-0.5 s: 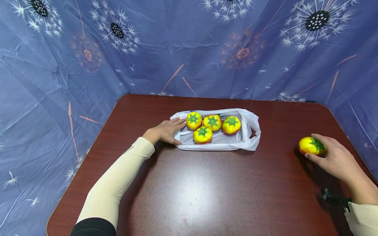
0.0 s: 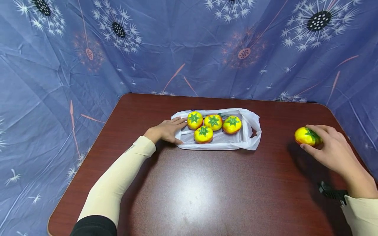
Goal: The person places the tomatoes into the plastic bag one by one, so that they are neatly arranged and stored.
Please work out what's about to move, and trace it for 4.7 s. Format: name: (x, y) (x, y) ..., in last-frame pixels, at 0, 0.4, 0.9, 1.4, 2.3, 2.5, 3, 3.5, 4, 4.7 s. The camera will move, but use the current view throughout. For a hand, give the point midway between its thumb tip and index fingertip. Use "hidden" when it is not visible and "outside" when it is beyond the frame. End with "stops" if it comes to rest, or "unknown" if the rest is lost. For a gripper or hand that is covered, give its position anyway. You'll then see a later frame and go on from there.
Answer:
yellow tomato with green calyx: (307, 137) (298, 130) (286, 123) (266, 121) (225, 133) (222, 134) (220, 136) stops
right hand: (309, 137) (300, 131) (288, 125) (269, 123) (227, 134) (225, 135) stops

